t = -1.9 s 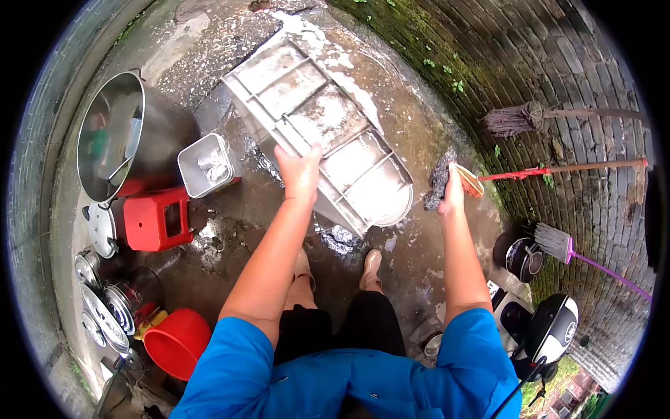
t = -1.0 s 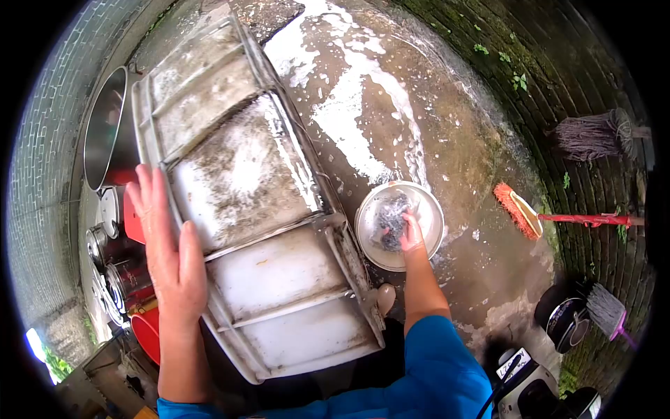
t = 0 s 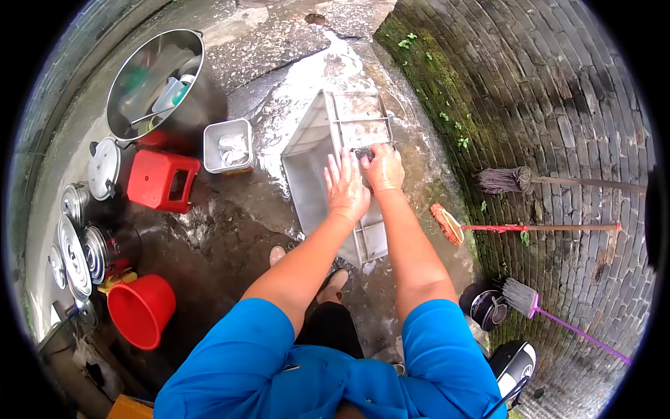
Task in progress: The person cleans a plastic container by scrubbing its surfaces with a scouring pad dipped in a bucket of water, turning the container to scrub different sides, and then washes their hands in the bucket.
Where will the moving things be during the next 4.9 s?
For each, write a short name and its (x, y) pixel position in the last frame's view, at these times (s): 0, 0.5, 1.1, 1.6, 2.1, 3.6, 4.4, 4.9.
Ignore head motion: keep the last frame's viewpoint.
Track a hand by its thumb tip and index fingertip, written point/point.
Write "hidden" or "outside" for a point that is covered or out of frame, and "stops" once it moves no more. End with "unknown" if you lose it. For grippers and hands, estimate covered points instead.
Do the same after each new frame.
large white ribbed plastic container: (335, 173) (347, 173) (354, 173) (363, 173) (367, 175) (367, 176) (371, 174) (374, 173)
steel wool scouring pad: (365, 155) (366, 162) (374, 153) (378, 172) (375, 170) (396, 149) (381, 169) (399, 183)
left hand: (361, 188)/(350, 154) (366, 186)/(353, 152) (372, 183)/(359, 153) (373, 186)/(361, 152) (372, 186)/(359, 153) (374, 190)/(362, 157) unknown
right hand: (362, 158)/(367, 152) (366, 167)/(371, 160) (377, 158)/(382, 154) (382, 179)/(385, 171) (379, 175)/(380, 167) (396, 152)/(400, 147) (386, 174)/(387, 170) (402, 189)/(403, 181)

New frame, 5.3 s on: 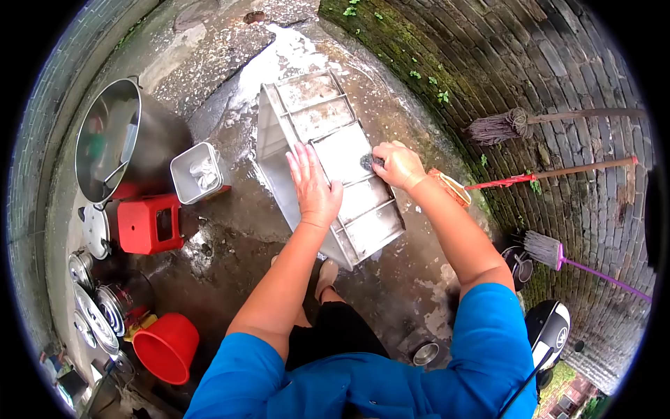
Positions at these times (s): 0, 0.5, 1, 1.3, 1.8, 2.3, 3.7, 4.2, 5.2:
large white ribbed plastic container: (330, 168) (334, 170) (322, 187) (318, 229) (302, 235) (302, 226) (327, 206) (324, 216) (315, 220)
steel wool scouring pad: (371, 161) (358, 167) (356, 173) (318, 185) (308, 192) (297, 206) (340, 172) (308, 201) (318, 171)
left hand: (331, 180)/(305, 145) (325, 170)/(300, 144) (283, 189)/(273, 180) (318, 236)/(303, 226) (327, 290)/(332, 249) (340, 292)/(343, 246) (358, 277)/(356, 236) (352, 283)/(362, 230) (345, 290)/(340, 253)
right hand: (374, 165)/(375, 157) (369, 168)/(363, 164) (357, 178)/(361, 170) (323, 187)/(327, 178) (308, 197)/(313, 187) (297, 212)/(300, 200) (349, 179)/(346, 173) (320, 209)/(318, 204) (321, 176)/(322, 168)

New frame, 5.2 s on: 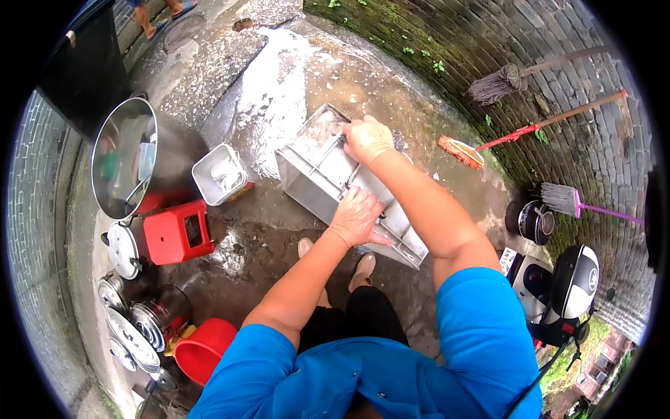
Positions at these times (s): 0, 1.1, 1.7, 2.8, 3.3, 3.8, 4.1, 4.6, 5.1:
large white ribbed plastic container: (349, 183) (379, 177) (386, 175) (335, 188) (333, 181) (340, 180) (347, 176) stops
steel wool scouring pad: (343, 140) (416, 196) (415, 190) (316, 155) (306, 131) (321, 111) (323, 139) (324, 141) (332, 104)
left hand: (387, 244)/(376, 210) (396, 234)/(382, 201) (401, 227)/(388, 192) (386, 242)/(383, 206) (391, 245)/(401, 191) (388, 241)/(390, 200) (390, 237)/(395, 192) (399, 225)/(397, 186) (391, 231)/(385, 200)
right hand: (347, 144)/(346, 137) (427, 202)/(422, 195) (423, 193)/(422, 190) (322, 159)/(320, 153) (311, 135)/(310, 129) (328, 116)/(328, 110) (330, 145)/(327, 139) (335, 144)/(332, 142) (342, 106)/(341, 104)

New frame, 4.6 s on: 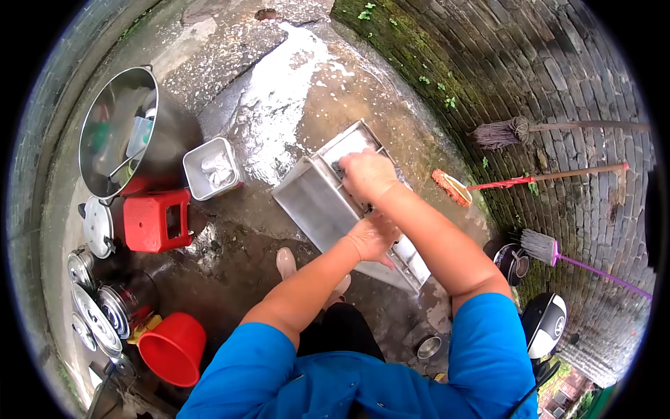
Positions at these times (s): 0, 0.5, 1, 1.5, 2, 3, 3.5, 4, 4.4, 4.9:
large white ribbed plastic container: (349, 202) (350, 206) (347, 203) (354, 205) (350, 207) (369, 202) (315, 176) (313, 194) (316, 208) (313, 211)
steel wool scouring pad: (339, 169) (353, 130) (341, 159) (337, 166) (349, 158) (442, 222) (415, 231) (375, 201) (372, 204) (291, 206)
left hand: (395, 263)/(402, 226) (386, 267)/(385, 237) (389, 268)/(404, 222) (384, 271)/(393, 232) (383, 273)/(382, 242) (345, 151)/(335, 141) (310, 235)/(308, 230) (315, 254)/(307, 245) (313, 245)/(295, 231) (292, 213)/(304, 207)
right hand: (351, 175)/(347, 171) (363, 134)/(362, 132) (352, 165)/(347, 162) (351, 168)/(346, 167) (358, 166)/(356, 159) (444, 210)/(444, 208) (415, 224)/(413, 222) (371, 196)/(373, 189) (374, 192)/(367, 188) (298, 212)/(296, 204)

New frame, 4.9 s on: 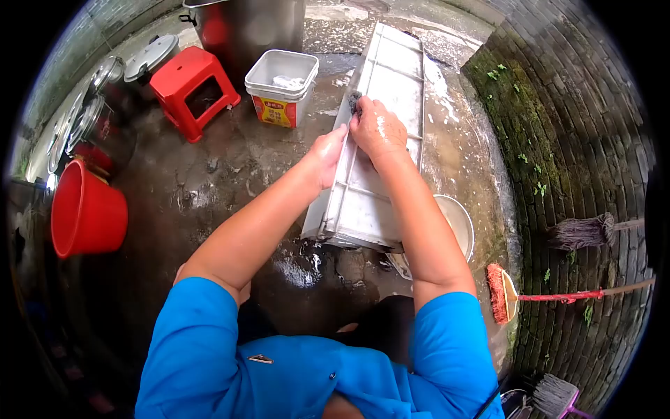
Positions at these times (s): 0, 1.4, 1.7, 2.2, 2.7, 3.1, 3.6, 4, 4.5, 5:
large white ribbed plastic container: (372, 147) (366, 129) (367, 128) (368, 127) (368, 133) (369, 135) (372, 139) (373, 140) (373, 143) (385, 150)
steel wool scouring pad: (355, 104) (381, 127) (409, 134) (406, 132) (408, 177) (403, 178) (386, 200) (367, 208) (407, 228) (466, 220)
left hand: (345, 124)/(364, 134) (380, 117)/(389, 125) (382, 120)/(389, 125) (382, 120)/(391, 125) (383, 123)/(389, 127) (384, 117)/(390, 121) (381, 121)/(389, 126) (383, 119)/(388, 124) (379, 122)/(384, 127) (373, 120)/(359, 105)
right hand: (357, 117)/(362, 111) (381, 133)/(386, 136) (413, 136)/(418, 138) (410, 136)/(413, 138) (405, 184)/(410, 176) (407, 183)/(410, 176) (388, 206)/(393, 206) (370, 219)/(375, 219) (407, 237)/(411, 235) (467, 199)/(467, 198)

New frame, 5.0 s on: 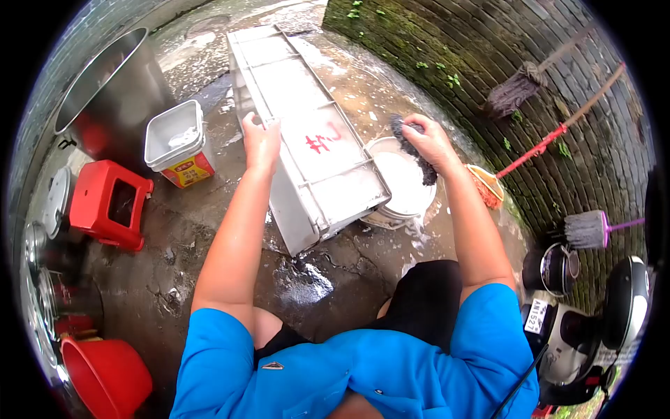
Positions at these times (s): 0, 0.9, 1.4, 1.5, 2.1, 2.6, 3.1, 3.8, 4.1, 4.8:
large white ribbed plastic container: (304, 136) (300, 121) (298, 124) (300, 127) (309, 140) (305, 148) (280, 149) (278, 139) stops
steel wool scouring pad: (412, 147) (338, 153) (341, 158) (325, 132) (390, 204) (307, 128) (285, 135) (285, 109) (290, 103) (310, 108)
left hand: (277, 119)/(256, 115) (324, 146)/(309, 123) (320, 144)/(309, 124) unknown
right hand: (402, 129)/(401, 128) (354, 147)/(345, 138) (354, 154)/(353, 145) (333, 129)/(336, 124) (377, 196)/(377, 195) (306, 125)/(295, 119) (289, 136)/(288, 129) (290, 111)/(291, 105) (297, 106)/(301, 102) (319, 111)/(325, 110)

